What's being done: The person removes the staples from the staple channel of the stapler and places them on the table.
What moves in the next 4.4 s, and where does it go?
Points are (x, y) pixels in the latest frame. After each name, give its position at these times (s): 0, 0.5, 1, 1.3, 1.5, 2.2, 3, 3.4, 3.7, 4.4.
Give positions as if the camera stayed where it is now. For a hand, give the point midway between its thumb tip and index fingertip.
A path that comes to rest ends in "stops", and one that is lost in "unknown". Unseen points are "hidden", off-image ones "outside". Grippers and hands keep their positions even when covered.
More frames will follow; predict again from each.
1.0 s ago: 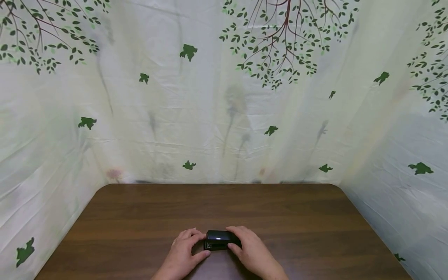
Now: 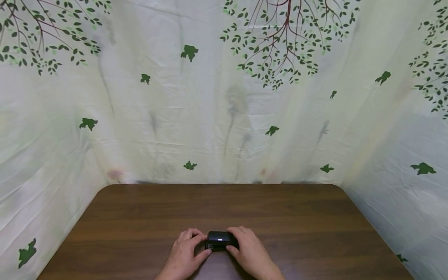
black stapler: (225, 242) (224, 242) (225, 242) (225, 242) (226, 242) (228, 242) (232, 243) stops
right hand: (219, 239) (221, 238) (224, 236) (225, 237) (226, 237) (229, 237) (235, 236) stops

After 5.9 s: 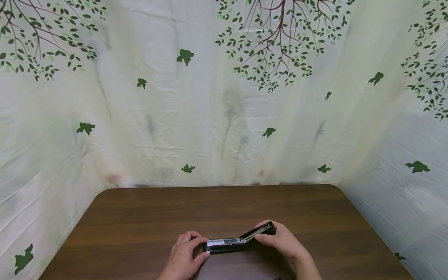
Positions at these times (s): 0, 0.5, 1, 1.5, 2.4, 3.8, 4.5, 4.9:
right hand: (250, 232) (256, 225) (251, 219) (238, 228) (229, 237) (222, 246) (218, 246) (218, 246)

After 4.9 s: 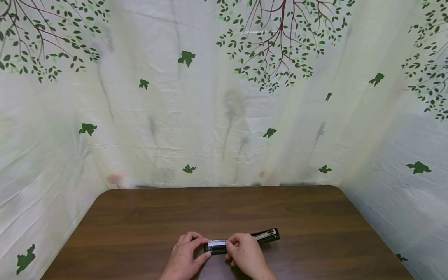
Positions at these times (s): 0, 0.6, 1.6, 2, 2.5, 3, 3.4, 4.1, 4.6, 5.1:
short silver staple strip: (222, 243) (222, 243) (222, 243) (222, 243) (221, 242) (221, 241) (224, 239) (227, 248) (230, 264) (230, 268)
right hand: (219, 246) (218, 246) (218, 244) (217, 245) (216, 244) (216, 242) (218, 240) (222, 248) (226, 262) (226, 265)

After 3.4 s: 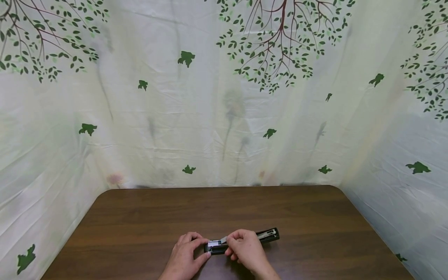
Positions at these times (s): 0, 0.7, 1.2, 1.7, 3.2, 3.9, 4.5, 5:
short silver staple strip: (224, 240) (227, 248) (230, 264) (231, 268) stops
right hand: (219, 241) (223, 248) (226, 262) (226, 266) (226, 265) (223, 256) (224, 247) (223, 247)

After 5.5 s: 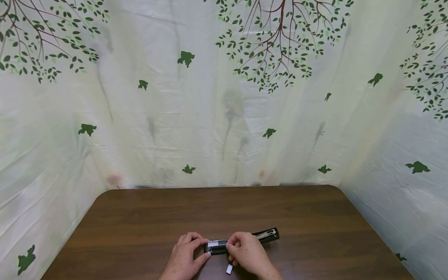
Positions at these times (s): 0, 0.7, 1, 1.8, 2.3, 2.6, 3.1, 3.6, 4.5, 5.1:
right hand: (220, 248) (220, 247) (217, 248) (212, 248) (210, 248) (210, 248) (210, 248) (209, 246) stops

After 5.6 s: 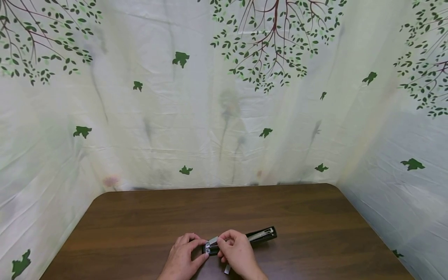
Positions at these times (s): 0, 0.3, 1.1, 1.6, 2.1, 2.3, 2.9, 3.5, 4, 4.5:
longer silver staple strip: (214, 240) (215, 239) (213, 246) (211, 252) (210, 259) (210, 261) (210, 267) (210, 272) stops
right hand: (210, 241) (212, 240) (210, 246) (208, 250) (207, 256) (207, 258) (207, 264) (208, 268) stops

